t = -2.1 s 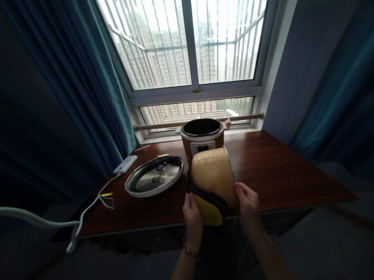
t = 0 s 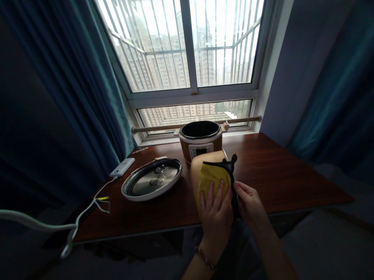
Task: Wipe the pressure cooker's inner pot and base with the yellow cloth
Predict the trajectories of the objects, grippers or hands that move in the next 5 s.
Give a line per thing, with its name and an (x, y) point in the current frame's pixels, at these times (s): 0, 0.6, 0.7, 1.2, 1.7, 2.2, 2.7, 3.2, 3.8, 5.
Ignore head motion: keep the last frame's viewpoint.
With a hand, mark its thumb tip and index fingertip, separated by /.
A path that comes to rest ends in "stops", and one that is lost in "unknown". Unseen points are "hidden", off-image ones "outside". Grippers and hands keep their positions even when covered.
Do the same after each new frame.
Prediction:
golden inner pot: (210, 180) (211, 178) (211, 178) (214, 180) (211, 179) (212, 175) (214, 179) (227, 181) (221, 195) (222, 199)
yellow cloth with dark trim: (216, 187) (203, 204) (203, 207) (206, 205) (214, 178) (215, 194) (199, 222) (200, 211) (193, 209) (196, 203)
left hand: (226, 205)/(231, 189) (192, 191)/(193, 185) (191, 193)/(195, 189) (194, 198)/(193, 187) (227, 182)/(230, 167) (217, 211)/(227, 204) (200, 195)/(199, 188) (188, 196)/(198, 191) (183, 205)/(184, 202) (192, 206)/(192, 193)
right hand: (234, 185)/(228, 182) (232, 177)/(228, 170) (231, 184)/(229, 178) (235, 184)/(229, 181) (233, 177)/(228, 174) (232, 175)/(227, 173) (234, 180)/(229, 178) (259, 186)/(256, 185) (253, 209)/(248, 204) (246, 216)/(237, 210)

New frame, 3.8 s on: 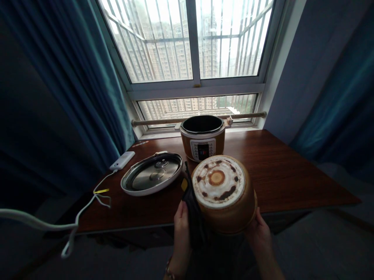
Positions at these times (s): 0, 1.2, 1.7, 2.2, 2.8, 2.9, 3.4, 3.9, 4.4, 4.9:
yellow cloth with dark trim: (193, 206) (197, 201) (212, 202) (214, 201) (212, 181) (211, 180) (194, 188) (210, 209) (209, 204) (237, 192)
left hand: (184, 202)/(185, 198) (193, 203)/(193, 190) (216, 216)/(224, 202) (216, 211)/(223, 198) (221, 172)/(228, 171) (223, 169)/(229, 168) (196, 170)/(198, 170) (213, 225)/(214, 207) (213, 212)/(215, 197) (196, 207)/(193, 191)
right hand: (255, 207)/(250, 203) (247, 215)/(238, 208) (256, 221)/(254, 222) (245, 188)/(248, 177) (245, 189)/(248, 176) (245, 189)/(248, 176) (245, 188)/(248, 176) (246, 189)/(250, 177) (225, 232)/(215, 218) (253, 199)/(247, 190)

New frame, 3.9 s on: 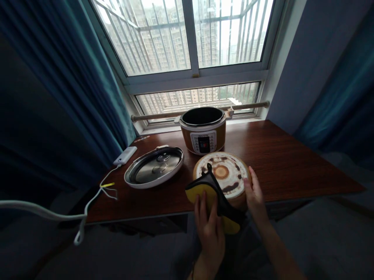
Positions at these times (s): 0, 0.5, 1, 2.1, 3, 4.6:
yellow cloth with dark trim: (212, 200) (210, 195) (238, 183) (244, 170) (228, 157) (249, 185)
left hand: (215, 215)/(215, 198) (214, 203)/(216, 188) (197, 198)/(194, 183) (210, 206)/(208, 187) (207, 203)/(208, 186) (219, 205)/(209, 187)
right hand: (247, 180)/(251, 168) (226, 221)/(216, 209) (255, 190)/(248, 180) (251, 168)/(241, 167) (224, 155)/(217, 151) (245, 170)/(241, 167)

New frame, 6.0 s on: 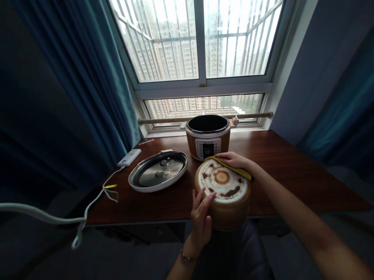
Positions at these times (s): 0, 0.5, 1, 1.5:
yellow cloth with dark trim: (232, 166) (229, 162) (252, 188) (230, 200)
left hand: (211, 217)/(214, 196) (221, 212)/(214, 195) (220, 212)/(214, 196) (213, 223)/(208, 194)
right hand: (219, 162)/(213, 158) (219, 156)/(218, 161) (248, 177)/(240, 173) (218, 217)/(210, 202)

